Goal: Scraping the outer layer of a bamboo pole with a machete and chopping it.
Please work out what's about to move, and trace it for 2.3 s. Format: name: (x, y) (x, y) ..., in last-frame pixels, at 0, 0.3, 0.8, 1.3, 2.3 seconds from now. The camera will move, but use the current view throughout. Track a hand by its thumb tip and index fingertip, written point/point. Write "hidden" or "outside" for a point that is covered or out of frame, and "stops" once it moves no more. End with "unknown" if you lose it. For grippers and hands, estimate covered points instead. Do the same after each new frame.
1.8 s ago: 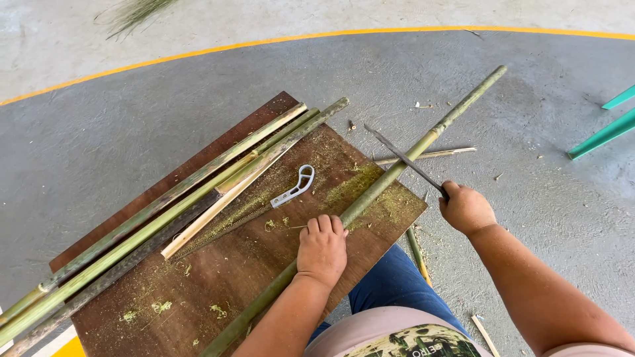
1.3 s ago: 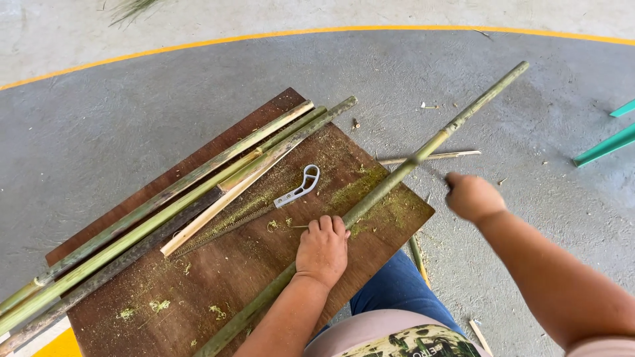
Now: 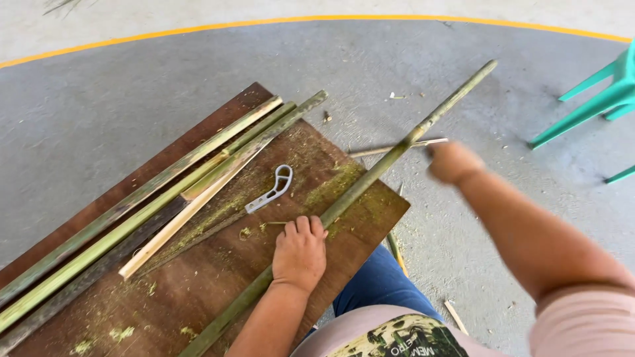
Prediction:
long green bamboo pole: (342, 203) (343, 202) (329, 211) (354, 248) hidden
machete with dark handle: (409, 142) (447, 101) (439, 110) (469, 134) (198, 76)
left hand: (324, 234)/(313, 220) (323, 233)/(312, 217) (314, 235)/(296, 223) (277, 292)/(259, 264) unknown
right hand: (437, 165)/(431, 156) (468, 144)/(466, 138) (448, 164)/(454, 159) (493, 208)/(492, 184) (344, 195)/(346, 108)

